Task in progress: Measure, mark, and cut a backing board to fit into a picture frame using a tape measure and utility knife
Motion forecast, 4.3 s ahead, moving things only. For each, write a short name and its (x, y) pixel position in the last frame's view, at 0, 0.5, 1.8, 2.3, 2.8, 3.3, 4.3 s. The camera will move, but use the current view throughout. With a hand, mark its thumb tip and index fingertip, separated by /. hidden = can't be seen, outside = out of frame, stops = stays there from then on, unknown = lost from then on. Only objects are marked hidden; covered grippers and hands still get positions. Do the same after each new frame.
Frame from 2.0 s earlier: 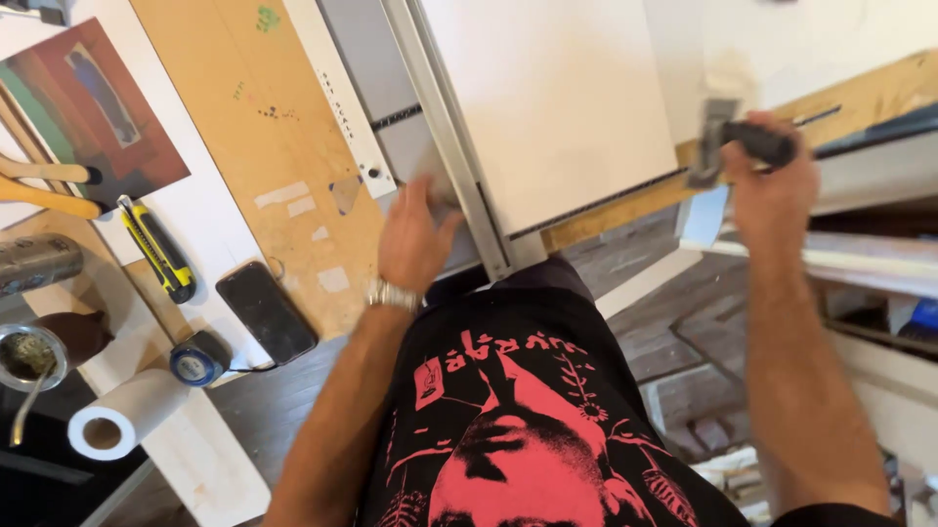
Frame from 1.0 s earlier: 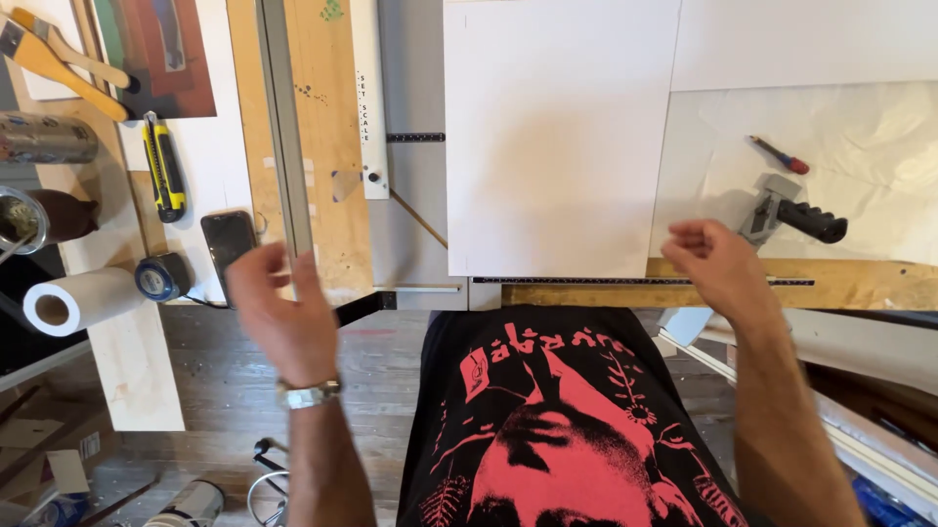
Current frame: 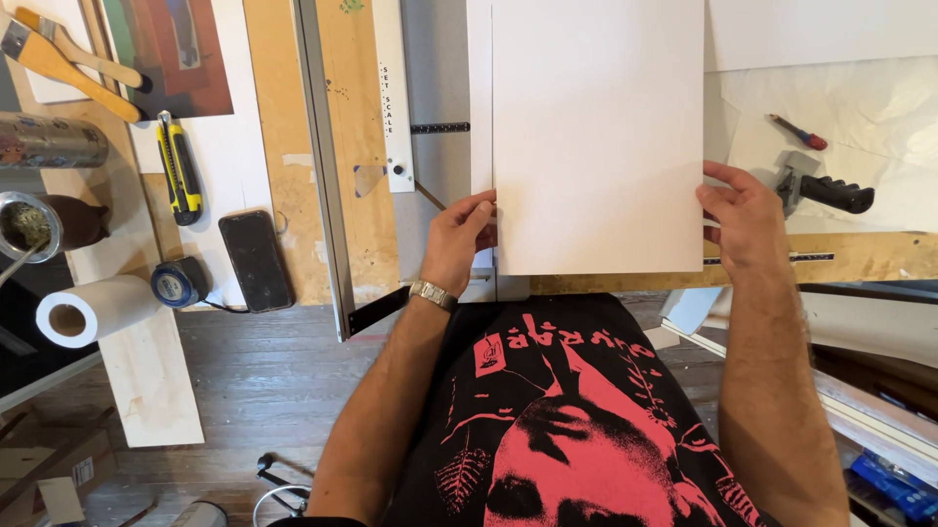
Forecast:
white backing board: (598, 124) (627, 113) (645, 115) (672, 114) outside outside (589, 118)
narrow white offcut strip: (479, 102) (479, 102) (479, 126) (443, 147) (442, 218) (422, 300) (443, 393)
left hand: (488, 206)/(498, 196) (491, 190)/(490, 171) (474, 25)/(458, 5) outside (494, 65)/(498, 102) (440, 184)/(463, 177) (469, 296)/(476, 292)
right hand: (699, 189)/(702, 168) (759, 169)/(769, 135) (766, 176)/(777, 154) (879, 153)/(875, 109) outside outside (772, 46)/(743, 47)

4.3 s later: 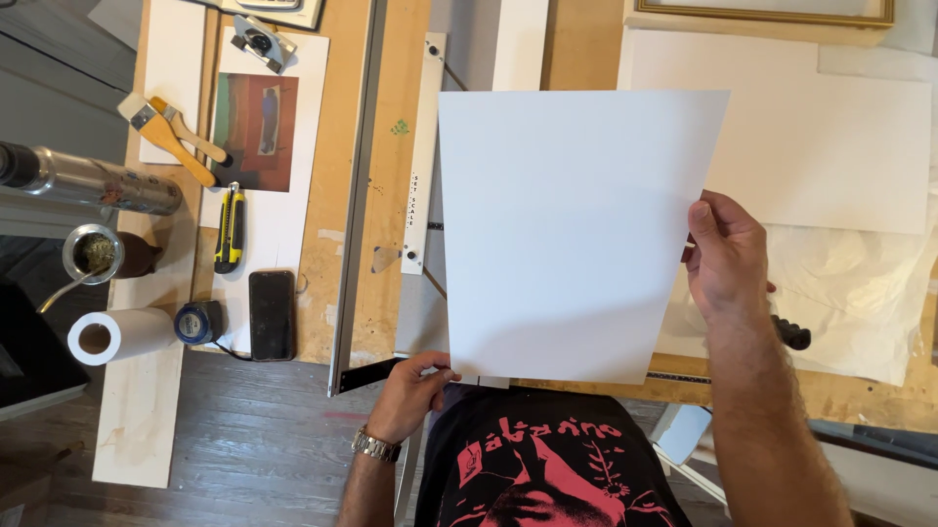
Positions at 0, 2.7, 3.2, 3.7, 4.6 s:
white backing board: (569, 237) hidden (918, 297) outside (656, 274)
narrow white offcut strip: (409, 468) (342, 229) stops
thin gold picture frame: (762, 7) outside outside outside (639, 271)
left hand: (449, 373)/(456, 370) (728, 22)/(734, 5) (732, 3)/outside outside (511, 279)/(521, 278)

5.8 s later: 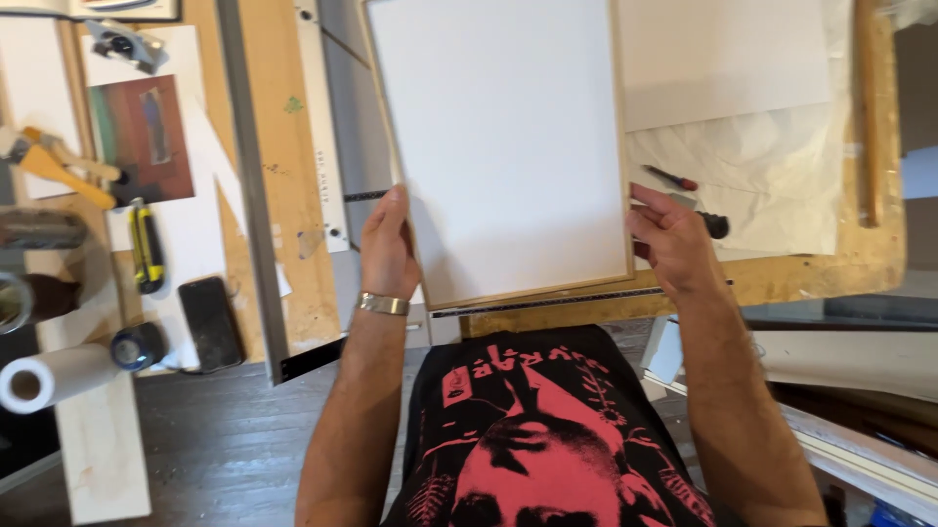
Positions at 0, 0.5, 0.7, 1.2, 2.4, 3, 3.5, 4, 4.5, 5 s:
white backing board: (506, 139) (512, 147) (511, 151) (471, 165) (702, 119) (920, 157) (861, 126) (642, 125) (371, 175) (363, 164)
thin gold picture frame: (504, 142) (511, 147) (509, 150) (468, 165) outside outside outside stops
thin white paper sheet: (511, 181) (511, 181) (511, 181) (511, 181) (511, 181) (511, 181) (511, 181) (511, 181) (511, 181) (537, 179)
left hand: (396, 194)/(405, 189) (397, 207)/(404, 195) (400, 218)/(407, 201) (395, 240)/(381, 208) (421, 48)/(422, 6) outside (645, 33)/(651, 39) (429, 212)/(458, 201) (318, 293)/(295, 247) (306, 287)/(275, 243)
right hand: (626, 216)/(628, 186) (622, 226)/(626, 197) (620, 232)/(624, 204) (597, 249)/(597, 221) (825, 255)/(819, 273) outside outside/(927, 229) (747, 214)/(751, 206) (561, 233)/(603, 207) (556, 235)/(588, 219)

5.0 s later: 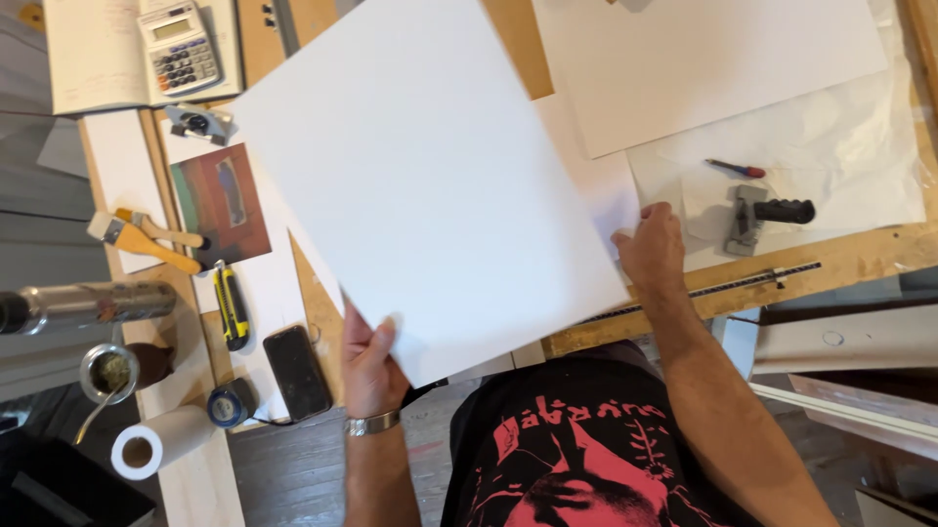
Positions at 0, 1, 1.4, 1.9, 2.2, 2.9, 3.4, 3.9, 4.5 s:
grey mat cutter head with black handle: (762, 217) (762, 217) (762, 217) (762, 217) (762, 217) (762, 217) (766, 212) (769, 207) outside
white backing board: (428, 190) (591, 190) (599, 190) (604, 144) (599, 205) (568, 185) (567, 208) (419, 197) (467, 170)
thin white paper sheet: (594, 183) hidden hidden (691, 274) stops
left hand: (387, 317)/(352, 278) (396, 303)/(434, 251) (481, 274)/(478, 257) (483, 270)/(472, 249) (472, 279)/(458, 245) (423, 238)/(427, 238) (430, 259)/(415, 236) (324, 306)/(304, 295) (371, 292)/(350, 278)
right hand: (617, 237)/(648, 216) (727, 164)/(735, 141) (714, 151)/(708, 137) (806, 143)/(737, 126) (760, 174)/(749, 159) (726, 158)/(725, 147) (729, 169)/(741, 156) (762, 214)/(790, 180) outside

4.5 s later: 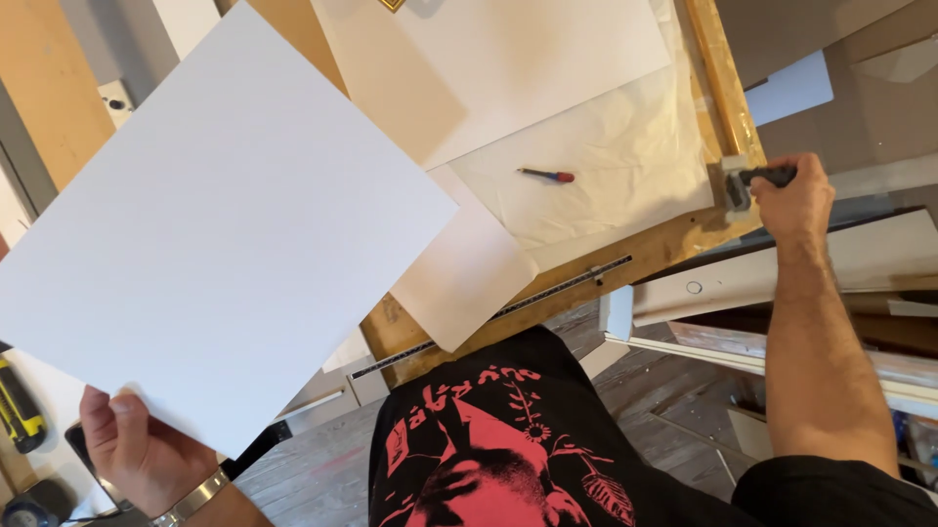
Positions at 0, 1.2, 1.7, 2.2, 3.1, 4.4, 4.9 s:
white backing board: (227, 234) (182, 277) (356, 186) (521, 164) stops
dark pencil with red end: (547, 174) (537, 245) hidden hidden (627, 107) (611, 90) (654, 165)
thin white paper sheet: (457, 263) (450, 261) hidden hidden (524, 182) (515, 174) (515, 171)
left hand: (128, 395)/(98, 384) (115, 459)/(86, 444) (245, 300)/(225, 287) (432, 216)/(404, 202) (452, 227)/(420, 205) (453, 237)/(433, 200) (441, 249)/(427, 220)
right hand: (760, 182)/(772, 168) (521, 267)/(535, 256) unknown

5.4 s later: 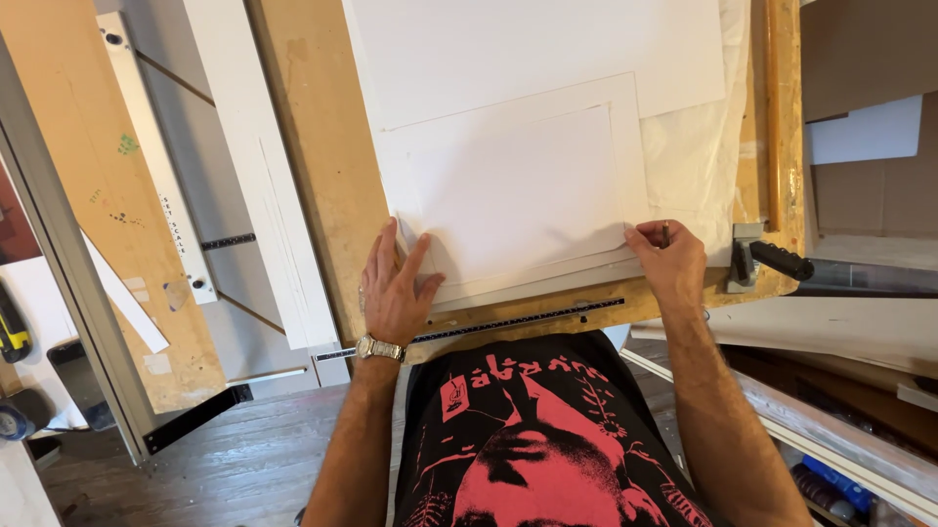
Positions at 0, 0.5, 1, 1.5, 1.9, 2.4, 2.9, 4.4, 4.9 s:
dark pencil with red end: (664, 234) (652, 239) (655, 234) (650, 232) (651, 231) (651, 231) (649, 230) (695, 188) hidden
left hand: (444, 273)/(427, 237) (444, 276)/(426, 237) (443, 271)/(427, 235) (444, 269)/(431, 235) (447, 274)/(432, 235) (446, 276)/(431, 236) (445, 277)/(431, 236) (421, 290)/(410, 272) (358, 334)/(352, 323)
right hand: (630, 236)/(642, 232) (618, 247)/(629, 241) (616, 240)/(632, 234) (612, 239)/(630, 233) (614, 237)/(629, 231) (615, 236)/(629, 230) (614, 236)/(630, 232) (691, 193)/(699, 184) unknown

